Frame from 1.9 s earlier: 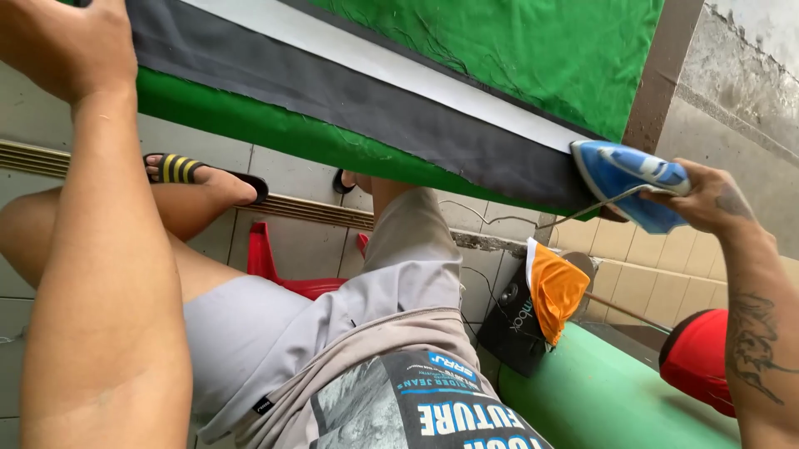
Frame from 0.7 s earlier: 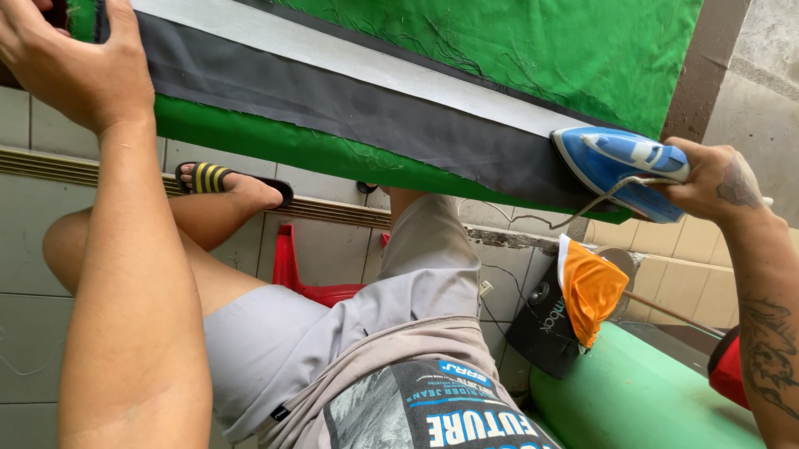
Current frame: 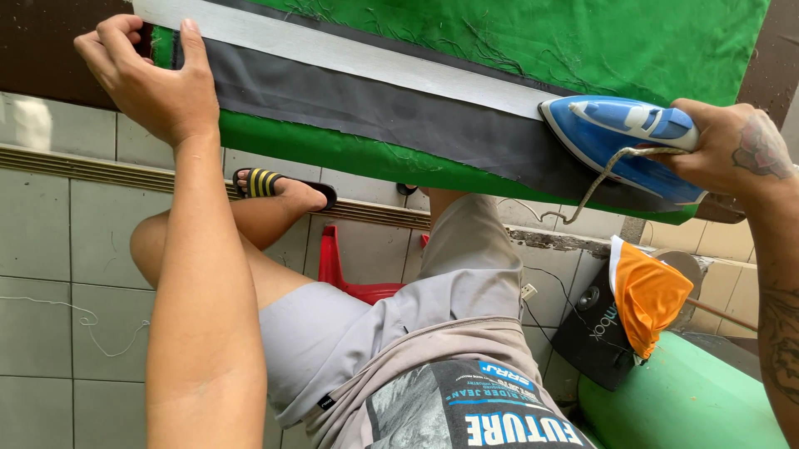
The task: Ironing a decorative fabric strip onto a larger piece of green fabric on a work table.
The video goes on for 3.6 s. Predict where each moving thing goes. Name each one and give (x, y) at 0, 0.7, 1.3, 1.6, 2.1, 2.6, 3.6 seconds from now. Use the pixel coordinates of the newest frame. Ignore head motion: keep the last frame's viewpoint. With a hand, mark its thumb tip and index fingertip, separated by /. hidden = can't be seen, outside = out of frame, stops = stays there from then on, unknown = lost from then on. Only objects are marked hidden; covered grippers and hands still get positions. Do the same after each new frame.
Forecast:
blue and white iron: (621, 143) (580, 125) (541, 111) (532, 106) (508, 98) (482, 91) (456, 94)
right hand: (641, 151)/(671, 146) (593, 127)/(626, 119) (555, 114)/(586, 103) (546, 110)/(577, 97) (520, 100)/(549, 89) (493, 89)/(526, 79) (469, 110)/(505, 82)

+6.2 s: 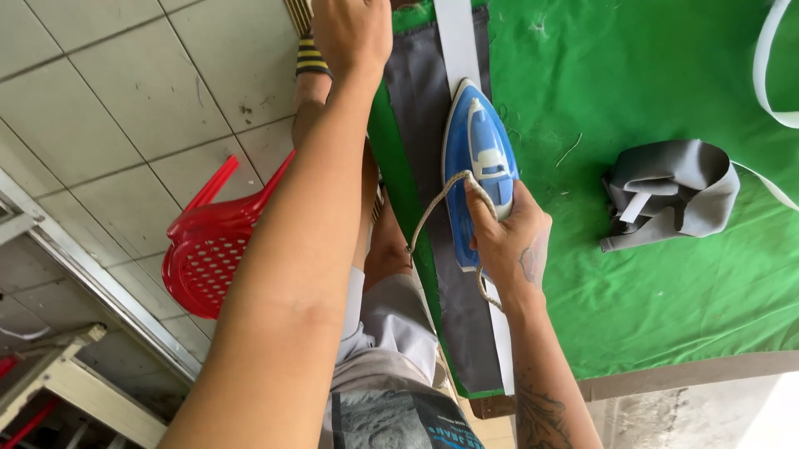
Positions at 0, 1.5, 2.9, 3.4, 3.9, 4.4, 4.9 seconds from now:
blue and white iron: (478, 168) (473, 109) (468, 76) (464, 117) (469, 168) (467, 109) (477, 40)
right hand: (470, 181)/(482, 209) (456, 126)/(474, 160) (453, 86)/(468, 121) (452, 134)/(465, 170) (460, 187)/(471, 220) (451, 129)/(465, 164) (458, 58)/(469, 103)

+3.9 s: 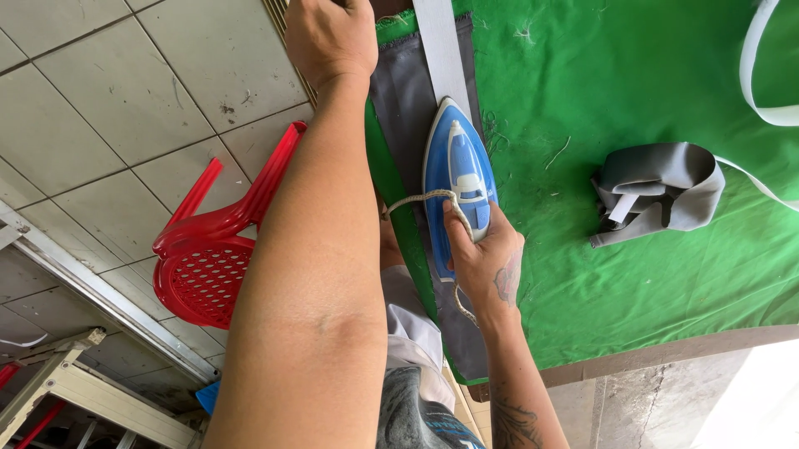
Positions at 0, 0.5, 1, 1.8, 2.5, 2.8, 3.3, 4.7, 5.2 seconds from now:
blue and white iron: (458, 185) (454, 128) (463, 59) (459, 154) (435, 218) (428, 217) (441, 177) (436, 153) (427, 169)
red plastic chair: (204, 259) (204, 259) (204, 259) (276, 201) (264, 169) (272, 158) stops
left hand: outside/(336, 10) outside (321, 132)/(316, 117) (292, 248)/(292, 246) (307, 230)/(307, 228) (302, 184)/(306, 164) (369, 221)/(377, 203) (359, 57)/(365, 31) (380, 62)/(375, 37)
right hand: (450, 205)/(462, 236) (439, 150)/(454, 183) (443, 80)/(457, 122) (437, 179)/(456, 204) (436, 208)/(442, 237) (434, 222)/(440, 231) (444, 180)/(455, 200) (424, 137)/(444, 148) (426, 141)/(438, 154)

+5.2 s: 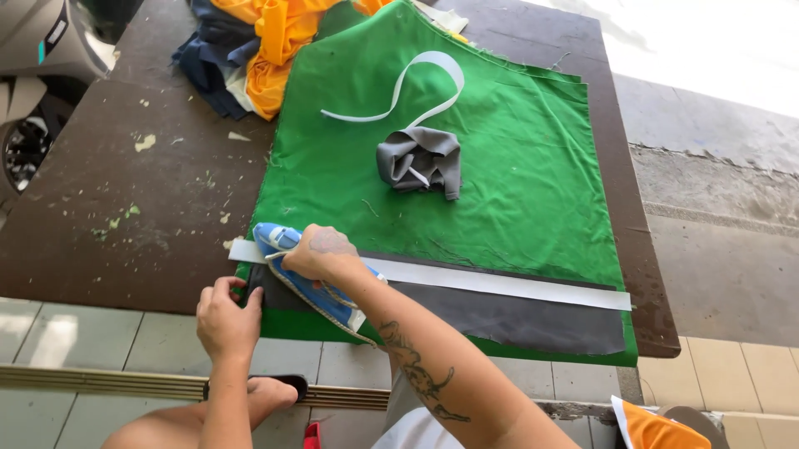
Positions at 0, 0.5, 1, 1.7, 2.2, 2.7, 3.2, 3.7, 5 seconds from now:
blue and white iron: (306, 274) (319, 274) (295, 283) (294, 275) (305, 278) (320, 277) (526, 296) (485, 293) (395, 281)
dark gray fabric strip with white band: (437, 299) (437, 299) (437, 299) (437, 299) (437, 299) (437, 299) (420, 303) (411, 304) (407, 305)
left hand: (256, 292)/(240, 289) (256, 290)/(242, 287) (252, 296)/(235, 290) (256, 295)/(239, 291) (257, 294)/(239, 292) (256, 292)/(247, 296) (268, 267)/(256, 281) (266, 267)/(246, 270) (280, 264)/(272, 265)
right hand: (277, 262)/(304, 266) (305, 260)/(309, 273) (270, 278)/(294, 269) (274, 271)/(299, 265) (288, 280)/(308, 273) (315, 280)/(333, 275) (525, 304)/(534, 299) (494, 304)/(499, 298) (404, 286)/(415, 285)

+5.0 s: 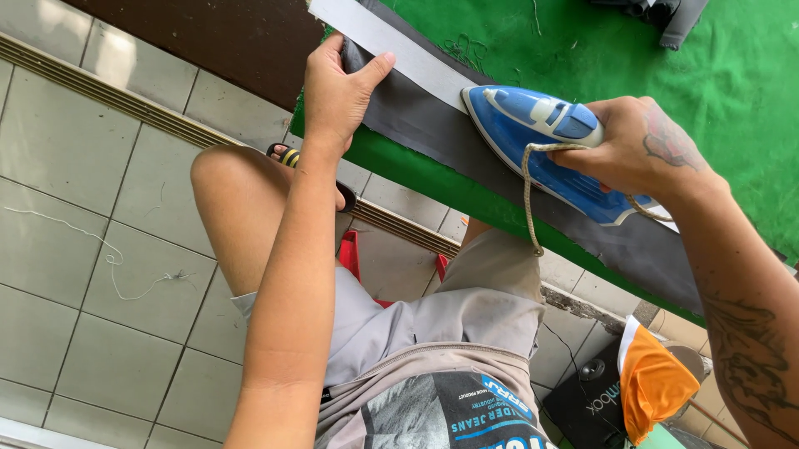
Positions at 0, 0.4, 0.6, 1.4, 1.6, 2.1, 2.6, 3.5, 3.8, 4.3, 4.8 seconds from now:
blue and white iron: (543, 143) (527, 136) (526, 138) (632, 160) (598, 183) (530, 139) (576, 179) (535, 148) (574, 176) (644, 195) (587, 177)
dark gray fabric strip with white band: (524, 175) (523, 182) (524, 186) (531, 160) (512, 159) (506, 173) (516, 180) (547, 205) (568, 220) (575, 188) (538, 185)
left hand: (393, 55)/(379, 51) (396, 59)/(383, 49) (397, 61)/(383, 49) (394, 66)/(380, 63) (394, 63)/(369, 72) (392, 61)/(381, 58) (393, 66)/(385, 58) (427, 72)/(399, 97) (451, 91)/(417, 126) (422, 71)/(401, 72) (402, 70)/(391, 52)
right hand: (555, 156)/(566, 160) (540, 146)/(551, 146) (540, 146)/(547, 147) (636, 190)/(645, 180) (610, 195)/(623, 192) (539, 150)/(566, 158) (588, 192)/(589, 184) (543, 162)/(553, 158) (583, 192)/(591, 187) (652, 225)/(656, 186) (597, 197)/(605, 183)

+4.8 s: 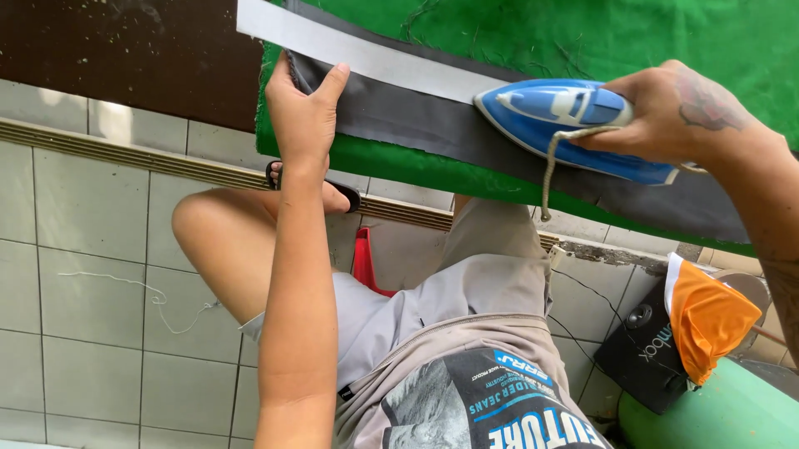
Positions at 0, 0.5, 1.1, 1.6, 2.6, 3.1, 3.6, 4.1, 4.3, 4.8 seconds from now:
blue and white iron: (564, 122) (511, 109) (482, 98) (481, 97) (505, 107) (509, 110) (530, 120) (518, 120) (496, 108) (487, 103)
dark gray fabric strip with white band: (512, 143) (495, 152) (504, 156) (509, 156) (519, 160) (518, 164) (527, 170) (525, 169) (523, 167) (515, 172)
left hand: (343, 64)/(328, 48) (345, 66)/(328, 45) (330, 50)/(325, 45) (318, 24)/(312, 27) (327, 47)/(299, 73) (326, 50)/(292, 78) (326, 49)/(298, 74) stops
right hand: (578, 141)/(586, 125) (513, 127)/(529, 111) (483, 110)/(506, 104) (474, 109)/(497, 101) (509, 118)/(519, 109) (508, 119)/(520, 109) (525, 124)/(544, 122) (515, 123)/(535, 121) (492, 112)/(513, 109) (472, 103)/(498, 102)

